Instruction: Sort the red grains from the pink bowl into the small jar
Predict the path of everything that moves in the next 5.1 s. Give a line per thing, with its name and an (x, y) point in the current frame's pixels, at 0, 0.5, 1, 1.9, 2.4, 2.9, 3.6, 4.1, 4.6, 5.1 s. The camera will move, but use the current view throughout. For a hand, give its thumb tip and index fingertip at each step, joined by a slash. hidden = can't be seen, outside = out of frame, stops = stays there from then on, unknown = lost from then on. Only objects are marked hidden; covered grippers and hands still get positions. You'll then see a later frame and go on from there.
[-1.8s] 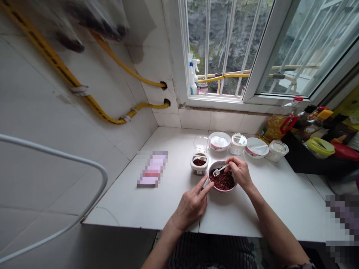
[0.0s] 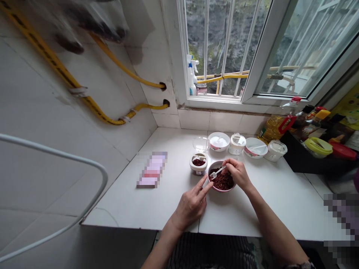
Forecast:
small white plastic spoon: (219, 171) (221, 170) (221, 170) (221, 167) (213, 159) (220, 172) (220, 166) (210, 159) (219, 171) (221, 169)
right hand: (226, 164)/(222, 166) (228, 164)/(224, 166) (228, 163)/(225, 166) (229, 159)/(227, 161) (224, 159)/(218, 159) (226, 165)/(223, 168) (228, 158)/(225, 160) (221, 162)/(215, 161) (225, 165)/(221, 169) (228, 162)/(225, 164)

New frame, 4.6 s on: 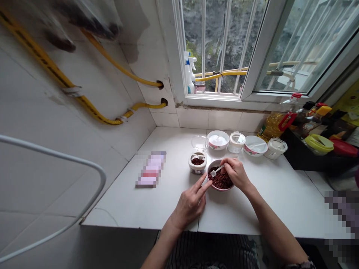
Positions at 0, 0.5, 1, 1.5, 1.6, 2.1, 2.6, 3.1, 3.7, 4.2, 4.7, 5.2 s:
small white plastic spoon: (218, 170) (220, 168) (210, 155) (220, 166) (220, 171) (220, 169) (216, 158) (216, 159) (219, 169) (217, 172) (220, 169) (221, 168)
right hand: (224, 163)/(220, 167) (228, 161)/(225, 163) (221, 156)/(215, 155) (228, 159)/(223, 162) (226, 163)/(222, 168) (228, 162)/(224, 164) (226, 154)/(223, 155) (225, 157)/(219, 158) (226, 163)/(222, 165) (223, 165)/(220, 169) (227, 163)/(223, 166) (227, 162)/(223, 165)

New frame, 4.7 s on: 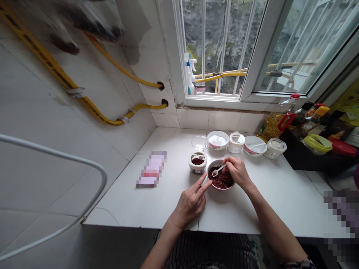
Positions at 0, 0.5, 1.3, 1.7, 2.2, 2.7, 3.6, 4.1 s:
small white plastic spoon: (220, 169) (221, 168) (218, 170) (220, 167) (205, 160) (218, 171) (222, 168) (222, 168)
right hand: (227, 163)/(223, 166) (227, 162)/(223, 165) (225, 163)/(221, 167) (228, 159)/(225, 161) (213, 161)/(208, 163) (224, 164)/(221, 169) (228, 161)/(225, 163) (229, 161)/(226, 163)

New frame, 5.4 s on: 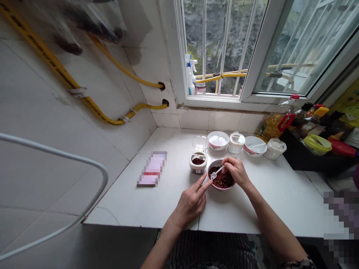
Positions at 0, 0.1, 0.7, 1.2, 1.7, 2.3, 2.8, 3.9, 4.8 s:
small white plastic spoon: (219, 171) (218, 171) (219, 162) (216, 159) (222, 165) (221, 167) (222, 167) (221, 165) (219, 168)
right hand: (224, 164)/(222, 166) (224, 165)/(222, 166) (227, 155)/(225, 156) (226, 156)/(221, 157) (229, 160)/(225, 163) (229, 161)/(225, 163) (229, 160)/(226, 163) (229, 159)/(227, 160) (225, 162)/(220, 165)

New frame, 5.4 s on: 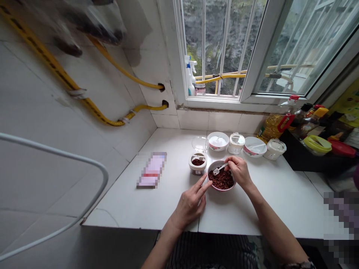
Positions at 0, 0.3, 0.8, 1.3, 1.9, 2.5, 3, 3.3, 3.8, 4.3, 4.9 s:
small white plastic spoon: (221, 168) (220, 169) (219, 171) (219, 165) (222, 161) (223, 168) (220, 171) (222, 169) (219, 161) (217, 161) (223, 171)

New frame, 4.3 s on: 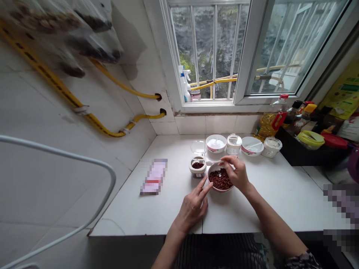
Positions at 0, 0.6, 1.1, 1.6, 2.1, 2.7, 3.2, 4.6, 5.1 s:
small white plastic spoon: (215, 162) (222, 172) (222, 171) (217, 164) (212, 162) (219, 170) stops
right hand: (224, 161)/(219, 161) (227, 164)/(223, 168) (228, 164)/(225, 167) (226, 158)/(224, 159) (223, 161)/(216, 161) (226, 164)/(222, 167) stops

